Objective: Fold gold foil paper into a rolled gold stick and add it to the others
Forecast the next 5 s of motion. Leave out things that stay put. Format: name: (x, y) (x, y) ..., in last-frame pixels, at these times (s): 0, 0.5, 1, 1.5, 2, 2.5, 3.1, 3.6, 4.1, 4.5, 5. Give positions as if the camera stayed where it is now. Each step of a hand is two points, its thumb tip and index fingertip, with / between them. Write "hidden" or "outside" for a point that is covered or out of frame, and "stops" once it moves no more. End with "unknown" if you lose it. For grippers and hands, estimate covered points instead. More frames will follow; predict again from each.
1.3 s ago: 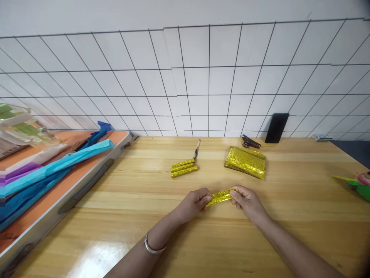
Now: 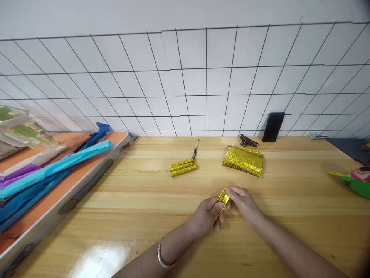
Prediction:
folded gold foil strip: (221, 204) (221, 205) (226, 199) (226, 195) (226, 196) (227, 199) (229, 200) (229, 204) (224, 209) (223, 205) (227, 198)
left hand: (225, 203)/(225, 211) (225, 203)/(226, 213) (227, 208)/(225, 213) (226, 207)/(225, 210) (227, 208)/(226, 211) (228, 210)/(225, 220) (229, 213)/(223, 225) (232, 222)/(229, 227) (228, 212)/(230, 225) (228, 209)/(229, 221) (227, 209)/(227, 214)
right hand: (226, 189)/(223, 198) (225, 189)/(222, 196) (233, 183)/(229, 187) (229, 187)/(227, 188) (227, 190)/(228, 197) (234, 184)/(230, 190) (235, 185)/(232, 190) (232, 189)/(233, 197) (229, 190)/(225, 195) (227, 191)/(226, 198) (234, 183)/(233, 188)

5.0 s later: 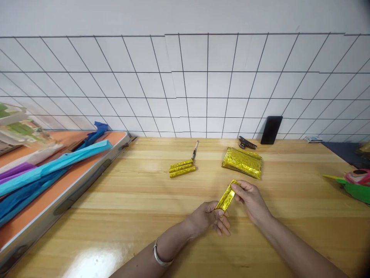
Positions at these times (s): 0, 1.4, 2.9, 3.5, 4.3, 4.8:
folded gold foil strip: (226, 199) (221, 194) (224, 196) stops
left hand: (226, 210)/(226, 216) (223, 203)/(217, 198) (223, 203)/(223, 199) (222, 202)/(223, 200) (216, 202)/(218, 199) (215, 203)/(219, 200)
right hand: (233, 185)/(232, 190) (226, 195)/(224, 198) (223, 196)/(223, 196) (226, 196)/(225, 196) (226, 198)/(228, 206) (228, 195)/(228, 201)

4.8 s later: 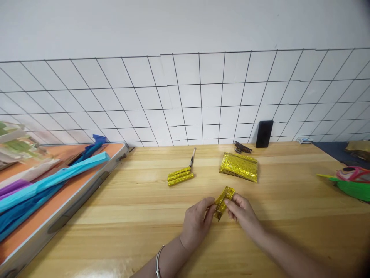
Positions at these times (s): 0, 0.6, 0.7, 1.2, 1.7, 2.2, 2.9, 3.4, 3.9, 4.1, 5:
folded gold foil strip: (223, 202) (224, 203) (224, 202) (223, 204) (221, 204) (217, 203) (218, 204) (218, 207) (218, 211) (216, 220) (211, 219)
left hand: (214, 208)/(217, 205) (215, 210)/(218, 206) (217, 212)/(218, 206) (213, 206)/(215, 202) (208, 207)/(214, 202) (205, 205)/(212, 201) (211, 203)/(214, 201) (212, 207)/(215, 204) (214, 208)/(217, 206) (214, 208)/(215, 200) (218, 208)/(216, 202)
right hand: (225, 199)/(226, 205) (223, 200)/(224, 204) (223, 200)/(223, 204) (223, 201)/(227, 210) (224, 200)/(224, 197) (230, 200)/(227, 190) (229, 196)/(227, 191) (228, 197)/(226, 192) (228, 200)/(226, 193) (226, 206)/(223, 200) (223, 206)/(221, 205)

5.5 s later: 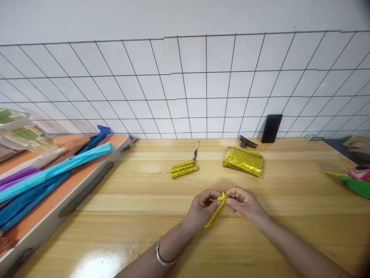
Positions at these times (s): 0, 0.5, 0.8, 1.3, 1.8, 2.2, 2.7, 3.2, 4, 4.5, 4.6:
folded gold foil strip: (216, 212) (216, 212) (216, 212) (216, 212) (220, 207) (218, 210) (220, 205) (220, 206) (214, 216) stops
right hand: (227, 200)/(226, 198) (226, 199)/(226, 198) (227, 200)/(226, 198) (227, 200)/(226, 197) (226, 200)/(227, 199) (225, 200)/(228, 200) (226, 201)/(227, 199) (225, 201)/(227, 200) (224, 202)/(226, 201) (222, 205)/(224, 201) (222, 206)/(224, 201)

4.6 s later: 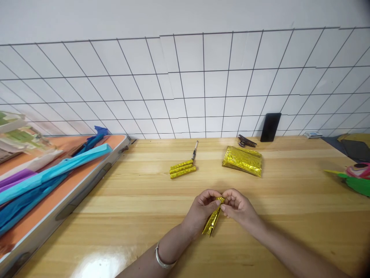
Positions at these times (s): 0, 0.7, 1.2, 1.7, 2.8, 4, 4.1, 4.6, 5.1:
folded gold foil strip: (213, 217) (215, 218) (213, 217) (211, 217) (210, 219) (215, 193) (214, 195) (220, 208) (222, 209)
left hand: (221, 201)/(221, 198) (223, 205)/(222, 199) (221, 201)/(221, 197) (221, 200)/(216, 196) (223, 205)/(215, 198) (209, 191)/(206, 182) (209, 190)/(207, 183) (223, 208)/(223, 199) (228, 212)/(228, 202)
right hand: (221, 206)/(223, 201) (221, 204)/(222, 199) (221, 204)/(222, 201) (220, 205)/(222, 199) (220, 210)/(218, 199) (221, 207)/(226, 204) (220, 213)/(224, 207) (230, 202)/(227, 193) (228, 203)/(224, 194)

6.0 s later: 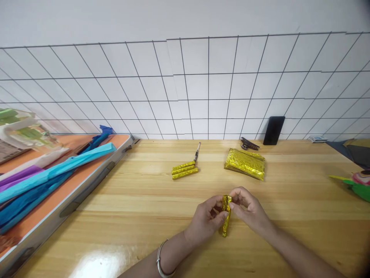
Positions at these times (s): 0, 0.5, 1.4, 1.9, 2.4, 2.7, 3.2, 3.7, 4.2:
folded gold foil strip: (226, 214) (225, 215) (222, 216) (223, 216) (222, 217) (222, 217) (222, 217) (219, 222) (222, 208)
left hand: (229, 213)/(231, 204) (228, 212)/(230, 205) (225, 211)/(227, 202) (227, 210)/(229, 203) (227, 209)/(228, 208) (226, 209)/(229, 207) (225, 211)/(227, 209) (224, 209)/(225, 211) (229, 225)/(223, 191)
right hand: (231, 203)/(232, 202) (230, 203)/(230, 201) (228, 202)/(227, 198) (229, 203)/(227, 198) (228, 203)/(226, 198) (228, 203)/(225, 199) (227, 204)/(226, 200) (227, 204)/(225, 205) (230, 199)/(229, 200)

